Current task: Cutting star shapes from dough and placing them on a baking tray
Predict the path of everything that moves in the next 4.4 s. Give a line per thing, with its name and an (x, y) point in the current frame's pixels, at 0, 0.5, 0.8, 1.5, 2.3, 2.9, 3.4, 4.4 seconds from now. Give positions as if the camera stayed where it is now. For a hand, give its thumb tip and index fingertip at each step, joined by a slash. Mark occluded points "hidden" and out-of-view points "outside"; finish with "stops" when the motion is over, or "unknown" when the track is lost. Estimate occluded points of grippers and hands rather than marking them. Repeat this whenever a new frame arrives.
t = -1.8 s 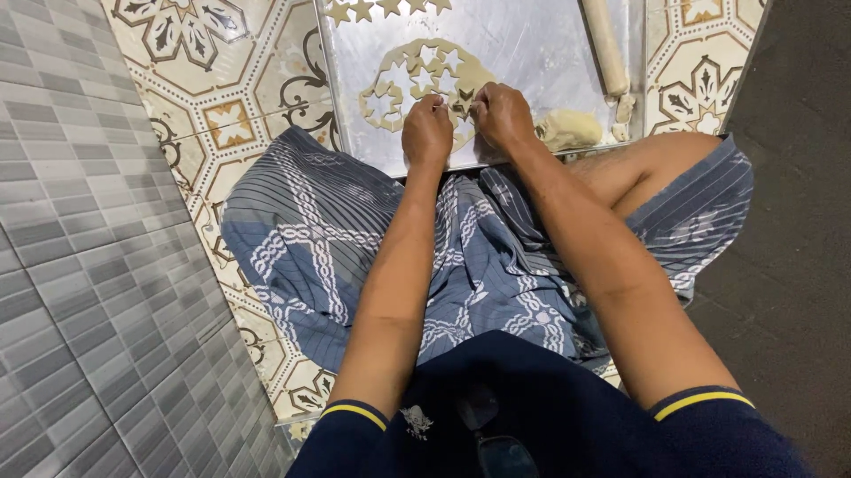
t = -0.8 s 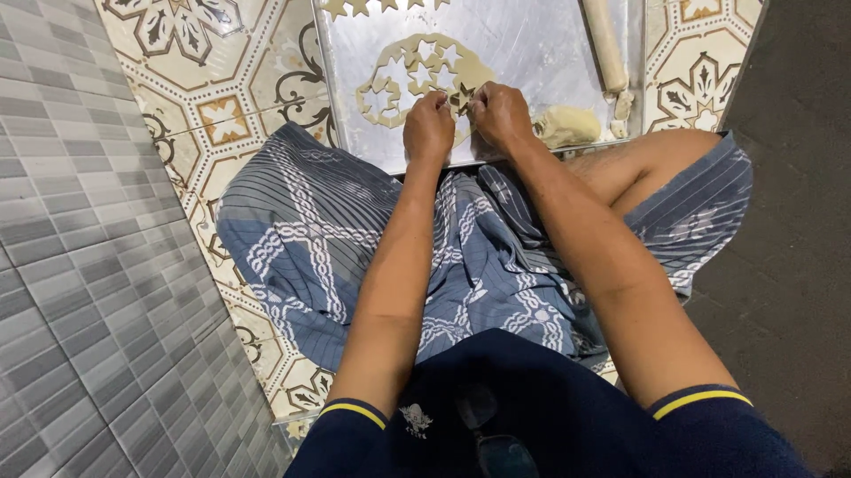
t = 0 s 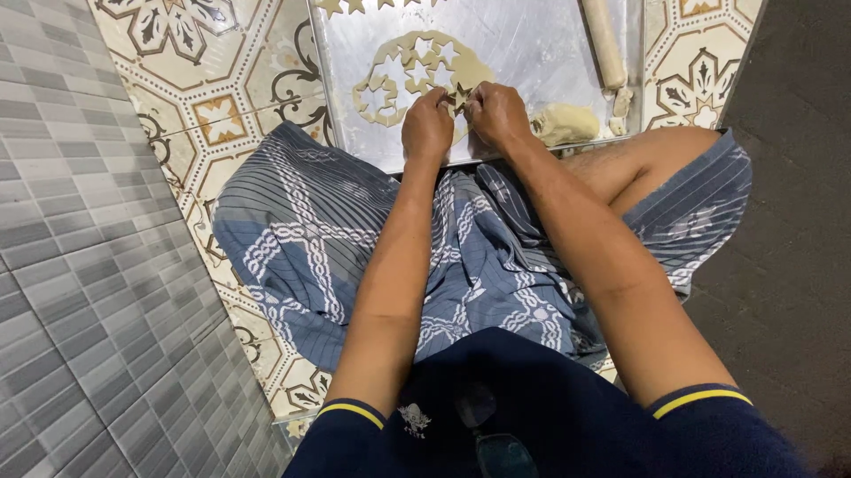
left hand: (443, 107)/(443, 93) (441, 98)/(439, 92) (448, 93)/(445, 92) (446, 94)/(446, 97) (379, 82)/(373, 73) (377, 68)/(366, 59) (372, 74)/(364, 69) (375, 78)/(366, 70)
right hand: (476, 105)/(476, 108) (474, 105)/(478, 108) (475, 102)/(475, 106) (471, 104)/(473, 109) (416, 29)/outside (419, 1)/outside (411, 28)/outside (406, 49)/(424, 3)

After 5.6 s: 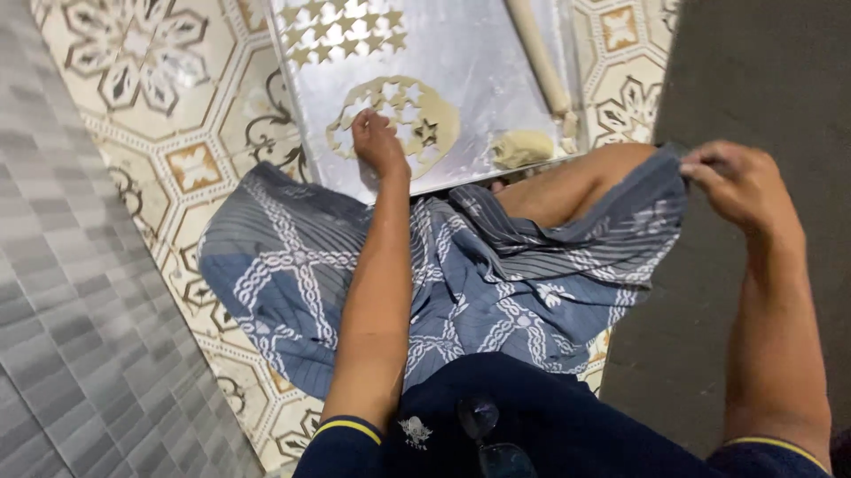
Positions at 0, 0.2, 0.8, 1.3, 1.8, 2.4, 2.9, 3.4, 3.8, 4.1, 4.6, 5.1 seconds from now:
metal star cookie cutter: (425, 131) (425, 131) (431, 127) (429, 121) (432, 119) (429, 113) (429, 116) (426, 117) (427, 114) (429, 116) (419, 128) (424, 133)
dough star: hidden hidden hidden hidden hidden hidden hidden hidden hidden (433, 108) (457, 106) (427, 111)
left hand: (370, 116)/(372, 109) (368, 119)/(372, 115) (375, 123)/(373, 121) (406, 124)/(400, 121) (407, 128)/(401, 122) (407, 101)/(422, 108) (418, 107)/(416, 100) (411, 106)/(414, 100) (412, 106)/(416, 100) (419, 110)/(416, 104) (416, 114)/(409, 107) (416, 121)/(419, 122)
right hand: (691, 170)/(695, 164) (694, 88)/(696, 93) (435, 131)/(430, 119) (434, 125)/(425, 116) (436, 125)/(427, 108) (436, 118)/(435, 101) (429, 128)/(429, 118) (433, 116)/(429, 111) (437, 112)/(432, 109) (441, 104)/(435, 102) (447, 109)/(455, 100) (431, 106)/(430, 102)

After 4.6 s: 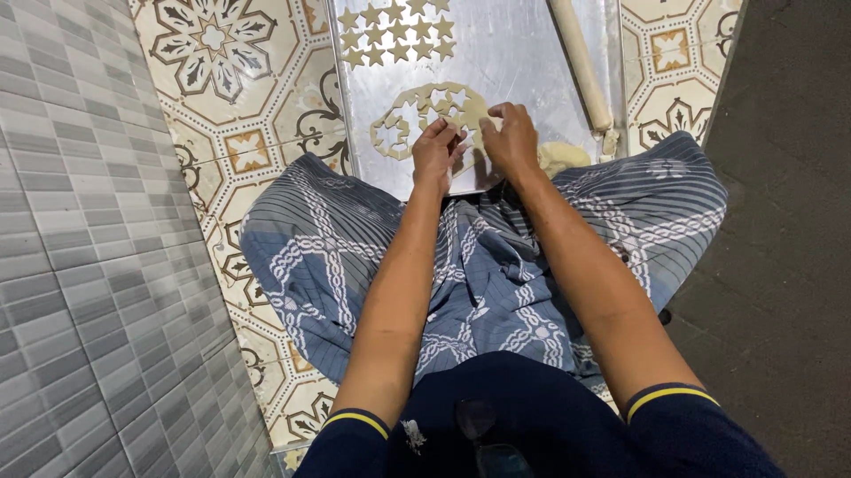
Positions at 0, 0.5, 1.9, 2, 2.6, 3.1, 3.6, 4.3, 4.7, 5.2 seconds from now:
metal star cookie cutter: (455, 139) (458, 145) (497, 134) (497, 134) hidden hidden hidden (495, 145) (482, 148) (478, 151)
dough star: (493, 121) (461, 124) (363, 71) (361, 73) (358, 84) stops
left hand: (452, 126)/(447, 119) (452, 133)/(455, 134) (364, 163)/(370, 157) (417, 138)/(421, 131) (457, 122)/(456, 116) (433, 109)/(426, 98) (453, 183)/(452, 167) (451, 182)/(448, 171) (449, 178)/(446, 168) (451, 173)/(451, 159)
right hand: (483, 124)/(492, 116) (468, 119)/(468, 116) (375, 83)/(384, 86) (371, 82)/(382, 85) (416, 72)/(419, 64) (502, 144)/(510, 130) (499, 147)/(504, 135) (491, 152)/(491, 129) (486, 163)/(486, 138) (496, 149)/(491, 148)

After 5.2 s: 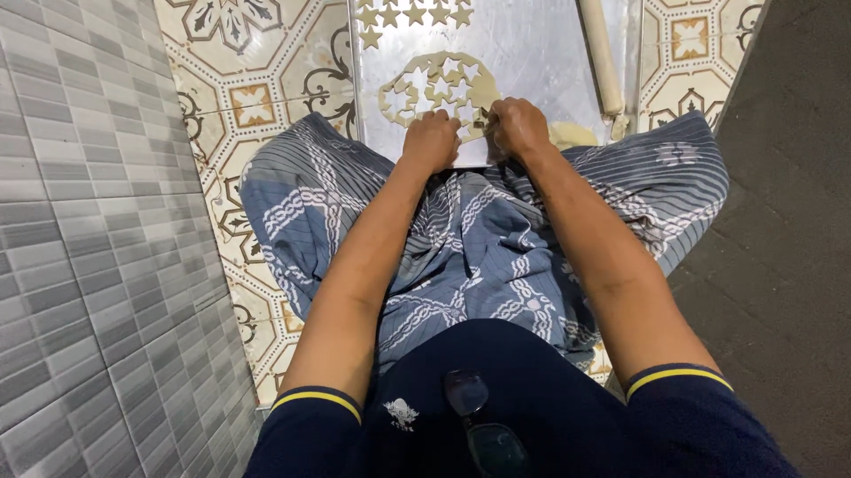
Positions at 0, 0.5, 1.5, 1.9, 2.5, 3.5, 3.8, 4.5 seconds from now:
left hand: (454, 141)/(455, 128) (461, 131)/(466, 124) (462, 125)/(461, 123) (460, 128)/(460, 127) (457, 133)/(456, 130) (460, 130)/(459, 126) (462, 131)/(457, 130) (454, 130)/(456, 128)

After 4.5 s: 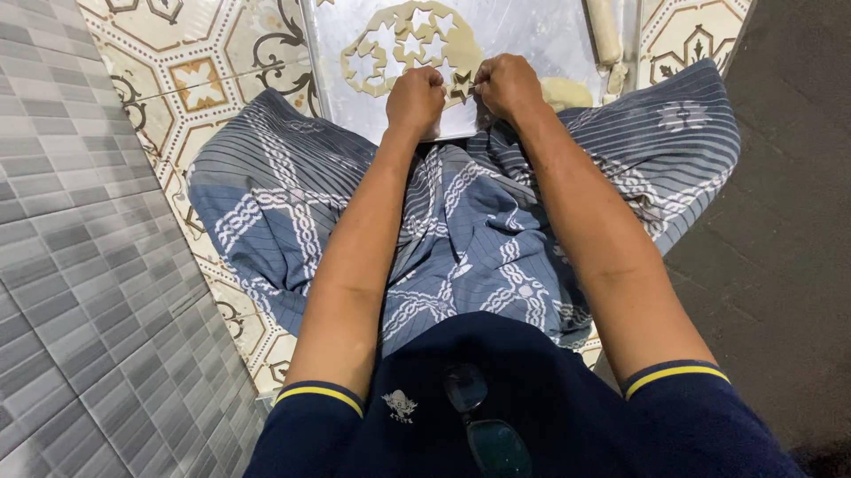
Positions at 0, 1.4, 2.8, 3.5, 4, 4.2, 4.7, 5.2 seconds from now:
left hand: (439, 91)/(441, 87) (444, 94)/(441, 94) (436, 85)/(437, 76) (427, 46)/(425, 44) (431, 46)/(429, 43) (421, 34)/(420, 28) (391, 5)/outside outside
right hand: (483, 88)/(478, 81) (480, 91)/(477, 86) (475, 82)/(483, 80) (454, 87)/(474, 84) (453, 88)/(474, 85) (459, 61)/(479, 67) (417, 56)/(424, 15) (410, 50)/outside

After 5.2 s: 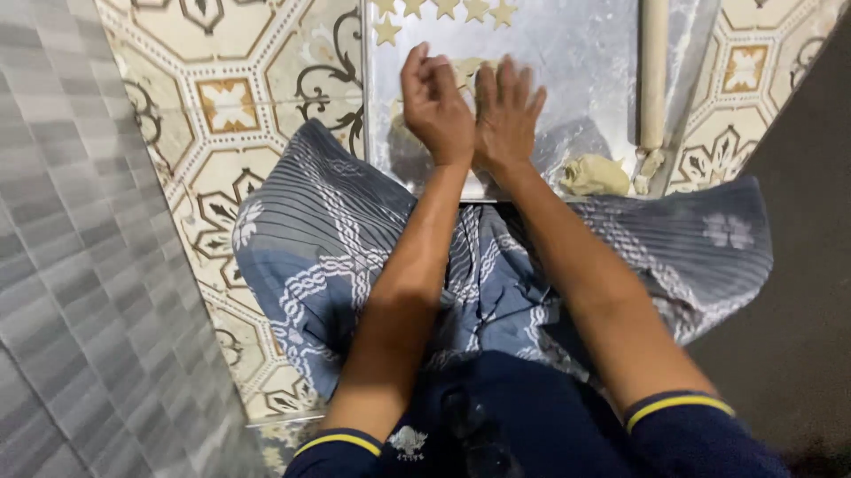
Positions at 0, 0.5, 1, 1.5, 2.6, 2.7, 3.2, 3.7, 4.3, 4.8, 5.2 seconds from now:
metal star cookie cutter: (511, 159) (511, 159) (511, 159) (511, 159) hidden hidden (510, 159) (535, 140) (519, 143) (519, 141) (536, 151)
dough star: hidden hidden hidden hidden hidden hidden hidden hidden (512, 144) (505, 141) (472, 121)
left hand: (444, 64)/(424, 44) (436, 72)/(420, 53) (437, 76)/(420, 58) (425, 87)/(413, 69) (439, 76)/(425, 58) (429, 86)/(416, 68) (441, 89)/(438, 77) (474, 113)/(466, 102) (509, 134)/(511, 134) (503, 129)/(503, 121) (470, 116)/(456, 99)
right hand: (462, 109)/(485, 64) (480, 97)/(520, 53) (503, 84)/(555, 36) (552, 87)/(584, 54) (472, 106)/(498, 67) (467, 112)/(489, 78) (511, 173)/(515, 149) (536, 152)/(533, 144) (519, 158)/(527, 145) (523, 156)/(520, 152) (533, 151)/(527, 146)

